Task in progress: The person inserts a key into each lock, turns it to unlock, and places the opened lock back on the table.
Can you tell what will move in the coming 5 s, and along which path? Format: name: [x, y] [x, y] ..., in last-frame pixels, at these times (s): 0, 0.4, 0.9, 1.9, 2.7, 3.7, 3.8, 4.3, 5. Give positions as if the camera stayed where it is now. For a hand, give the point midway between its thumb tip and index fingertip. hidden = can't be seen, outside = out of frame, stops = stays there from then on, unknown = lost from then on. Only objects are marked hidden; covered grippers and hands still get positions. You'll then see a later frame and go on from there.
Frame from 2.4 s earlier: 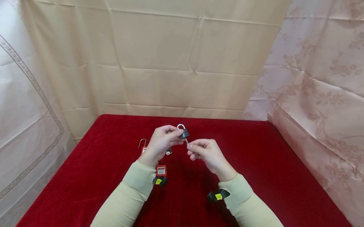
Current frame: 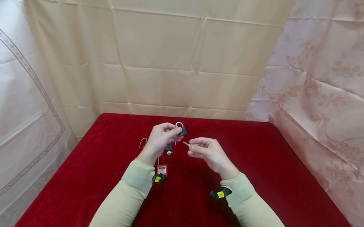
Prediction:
black padlock: [181, 131] [181, 130] [182, 131] [184, 133] [185, 133] [186, 133] stops
left hand: [181, 129] [180, 129] [181, 129] [183, 132] [184, 132] [185, 133] [185, 133] [188, 135] [187, 135]

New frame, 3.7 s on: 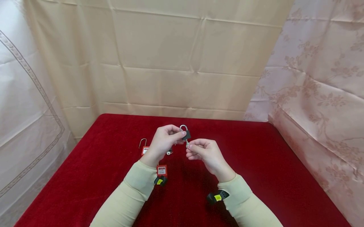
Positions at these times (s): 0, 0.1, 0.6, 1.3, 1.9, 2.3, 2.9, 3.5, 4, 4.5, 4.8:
right hand: [188, 146] [189, 146] [189, 144] [189, 144] [191, 143] [193, 141] [187, 146] [187, 143] stops

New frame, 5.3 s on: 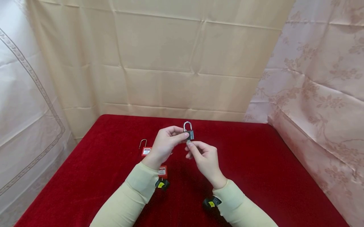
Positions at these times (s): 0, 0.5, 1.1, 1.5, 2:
black padlock: [189, 134] [189, 133] [189, 135] [191, 136] [192, 141]
small silver key: [188, 142] [188, 142] [189, 144] [191, 146] [191, 150]
left hand: [188, 133] [188, 134] [189, 136] [190, 138] [191, 142]
right hand: [188, 146] [188, 145] [201, 137] [210, 127] [209, 124]

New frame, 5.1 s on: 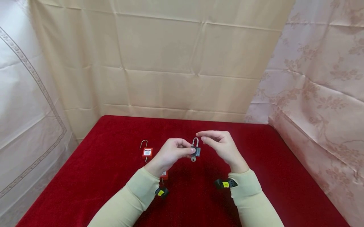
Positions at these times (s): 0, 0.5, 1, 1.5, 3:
black padlock: [196, 150] [197, 153] [197, 154] [196, 154] [188, 146]
small silver key: [193, 158] [194, 162] [194, 163] [193, 162] [187, 154]
left hand: [195, 150] [196, 153] [196, 154] [196, 154] [188, 146]

